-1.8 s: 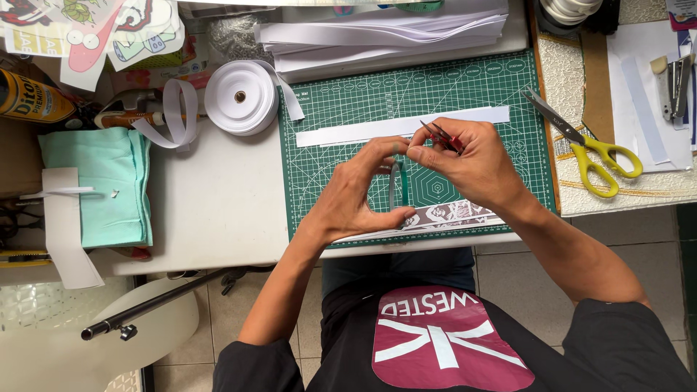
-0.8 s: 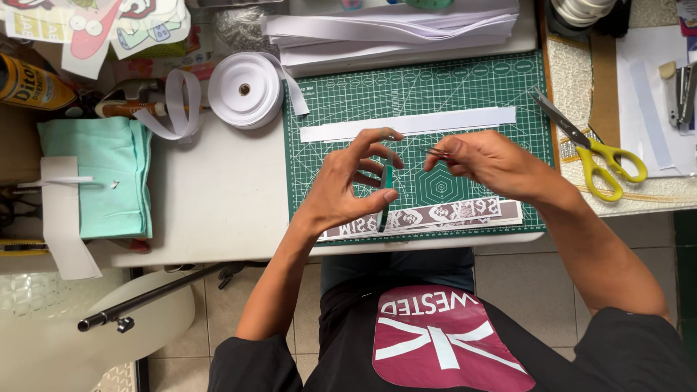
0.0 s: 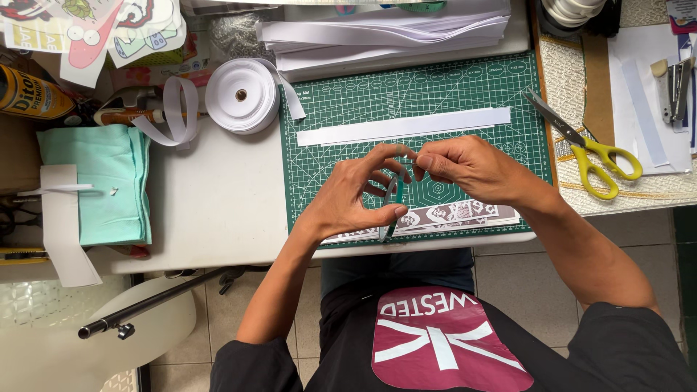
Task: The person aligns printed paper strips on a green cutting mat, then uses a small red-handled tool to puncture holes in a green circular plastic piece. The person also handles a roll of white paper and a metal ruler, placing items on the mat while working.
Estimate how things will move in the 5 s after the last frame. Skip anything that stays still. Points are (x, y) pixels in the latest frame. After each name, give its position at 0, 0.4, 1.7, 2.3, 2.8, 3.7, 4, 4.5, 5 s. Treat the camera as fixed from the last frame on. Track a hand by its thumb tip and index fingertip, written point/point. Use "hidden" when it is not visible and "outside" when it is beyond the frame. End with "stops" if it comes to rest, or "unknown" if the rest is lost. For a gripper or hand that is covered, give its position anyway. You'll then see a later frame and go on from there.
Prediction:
green tape roll: (392, 207) (392, 205) (394, 207) (394, 197) (399, 195) (400, 198) (393, 200) (389, 204) (386, 200)
red-handled thread snips: (425, 170) (425, 170) (427, 171) (442, 146) (436, 147) (434, 144) (420, 141) (417, 139) (432, 156)
left hand: (404, 211)/(412, 154) (403, 210)/(411, 150) (404, 213)/(415, 146) (403, 209)/(400, 130) (408, 213)/(400, 143) (405, 211)/(404, 155) (401, 217)/(398, 155) (398, 220)/(395, 155) (391, 208)/(390, 142)
right hand: (424, 160)/(420, 182) (425, 161)/(417, 181) (420, 160)/(418, 183) (418, 166)/(410, 156) (410, 166)/(413, 167) (409, 156)/(410, 153) (401, 159)/(401, 151) (399, 157)/(395, 152) (434, 143)/(420, 172)

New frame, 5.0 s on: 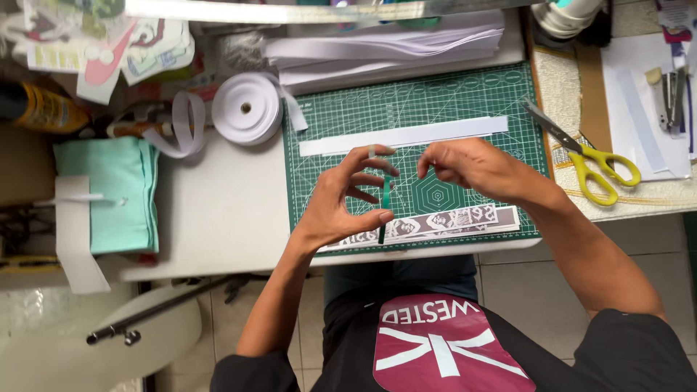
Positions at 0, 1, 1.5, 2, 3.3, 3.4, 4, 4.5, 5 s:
green tape roll: (386, 207) (391, 212) (391, 213) (392, 196) (400, 206) (398, 214) (398, 222) (388, 223) (390, 223)
red-handled thread snips: (431, 164) (422, 179) (421, 179) (437, 160) (434, 135) (433, 136) (434, 138) (439, 151) (415, 173)
left hand: (390, 215)/(389, 151) (400, 226)/(400, 158) (400, 227)/(402, 159) (406, 222)/(387, 143) (411, 228)/(394, 138) (410, 227)/(394, 140) (408, 228)/(393, 141) (397, 230)/(382, 138) (401, 230)/(387, 138)
right hand: (433, 151)/(420, 180) (417, 169)/(417, 189) (417, 171)/(414, 189) (417, 171)/(409, 168) (406, 155)/(407, 155) (407, 155)/(406, 155) (403, 156)/(407, 160) (443, 139)/(420, 164) (417, 171)/(411, 184)

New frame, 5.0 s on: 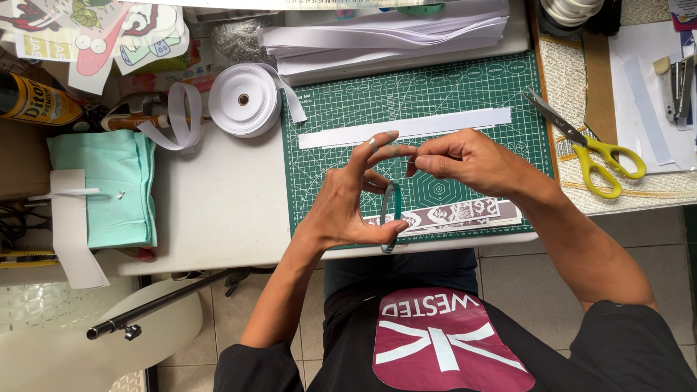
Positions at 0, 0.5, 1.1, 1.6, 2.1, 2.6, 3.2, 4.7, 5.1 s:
green tape roll: (391, 216) (391, 215) (392, 216) (390, 191) (390, 191) (391, 187) (388, 194) (379, 204) (380, 205)
red-handled thread snips: (416, 164) (415, 167) (416, 166) (416, 136) (410, 133) (412, 124) (417, 127) (402, 164) (404, 164)
left hand: (402, 223)/(388, 129) (402, 225)/(391, 131) (400, 227)/(391, 135) (401, 197)/(370, 112) (402, 198)/(372, 115) (405, 204)/(374, 122) (399, 197)/(370, 117) (386, 216)/(366, 126) (387, 216)/(366, 127)
right hand: (418, 163)/(412, 176) (415, 166)/(413, 176) (416, 167)/(411, 173) (402, 149)/(391, 145) (392, 150)/(393, 154) (390, 141)/(391, 145) (390, 138)/(393, 140) (398, 156)/(399, 177) (398, 155)/(399, 176)

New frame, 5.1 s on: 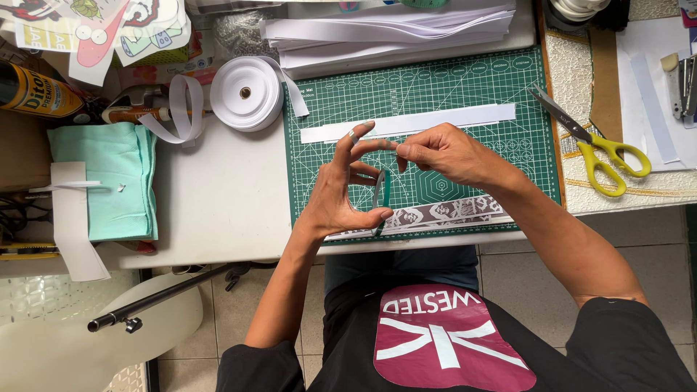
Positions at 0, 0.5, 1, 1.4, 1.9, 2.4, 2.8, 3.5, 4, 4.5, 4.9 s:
green tape roll: (382, 200) (384, 190) (386, 185) (387, 187) (387, 196) (389, 196) (387, 199) stops
red-handled thread snips: (406, 159) (418, 137) (419, 127) (423, 120) (420, 122) (425, 120) (423, 124) (405, 158) stops
left hand: (389, 212)/(369, 122) (395, 209)/(361, 118) (400, 204)/(366, 119) (401, 205)/(368, 120) (398, 203)/(365, 115) (400, 204)/(370, 113) (394, 211)/(361, 118) stops
right hand: (401, 150)/(402, 172) (403, 149)/(398, 151) (396, 145)/(397, 147) (399, 138)/(399, 140) (397, 140)/(399, 144) (398, 138)/(401, 141) (409, 131)/(399, 140) (406, 152)/(399, 167) stops

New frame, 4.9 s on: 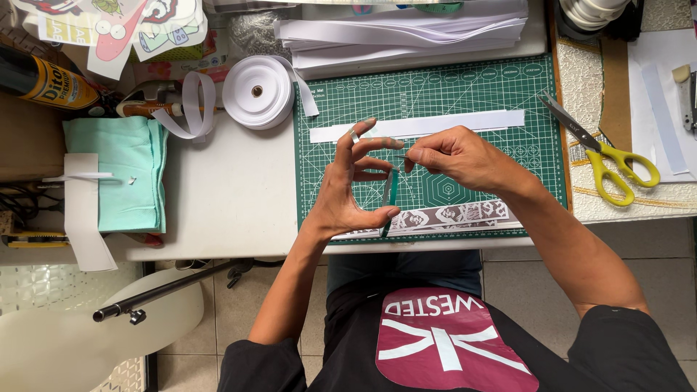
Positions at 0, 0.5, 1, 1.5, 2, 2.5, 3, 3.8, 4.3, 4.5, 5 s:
green tape roll: (390, 200) (394, 193) (393, 194) (394, 191) (395, 189) (413, 190) (406, 182) (400, 183) stops
red-handled thread snips: (414, 161) (424, 138) (422, 134) (424, 136) (438, 151) (456, 155) (457, 159) (443, 176) (447, 173) stops
left hand: (397, 210)/(369, 117) (405, 213)/(375, 125) (406, 213)/(375, 127) (409, 214)/(380, 134) (419, 216)/(383, 145) (431, 220)/(416, 149) (424, 210)/(410, 166) (401, 196)/(427, 212) (407, 194)/(422, 212) (406, 194)/(423, 212) (411, 201)/(421, 208)
right hand: (412, 155)/(408, 172) (406, 156)/(401, 159) (408, 148)/(400, 153) (406, 153)/(400, 156) (413, 171)/(406, 158) (435, 175)/(428, 165) (428, 176)/(420, 153) (413, 182)/(419, 183) (418, 180)/(422, 184) (418, 178)/(421, 181) (418, 176)/(413, 167)

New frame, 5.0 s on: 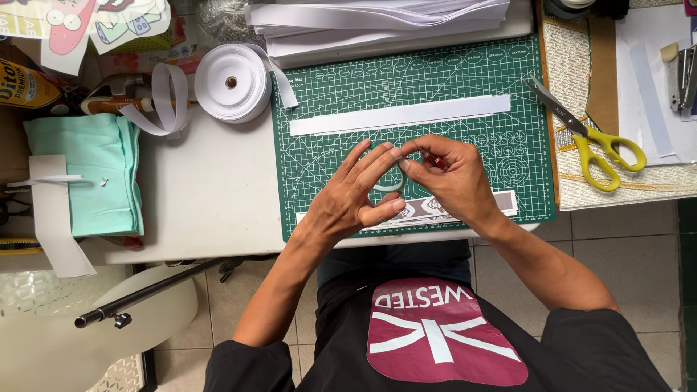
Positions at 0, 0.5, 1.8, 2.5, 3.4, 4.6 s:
green tape roll: (386, 173) (389, 185) (393, 185) (391, 185) (389, 193) (375, 189)
red-handled thread snips: (436, 160) (437, 159) (428, 152) (428, 142) (429, 136) (415, 161)
left hand: (398, 190)/(407, 198) (410, 218)/(380, 172) (410, 205)/(370, 126) (400, 199)/(362, 118) (394, 205)/(348, 110) (368, 190)/(332, 101)
right hand: (403, 164)/(398, 156) (413, 172)/(407, 165) (414, 158)/(415, 143) (413, 150)/(416, 137) (402, 146)/(406, 132) (419, 147)/(409, 176)

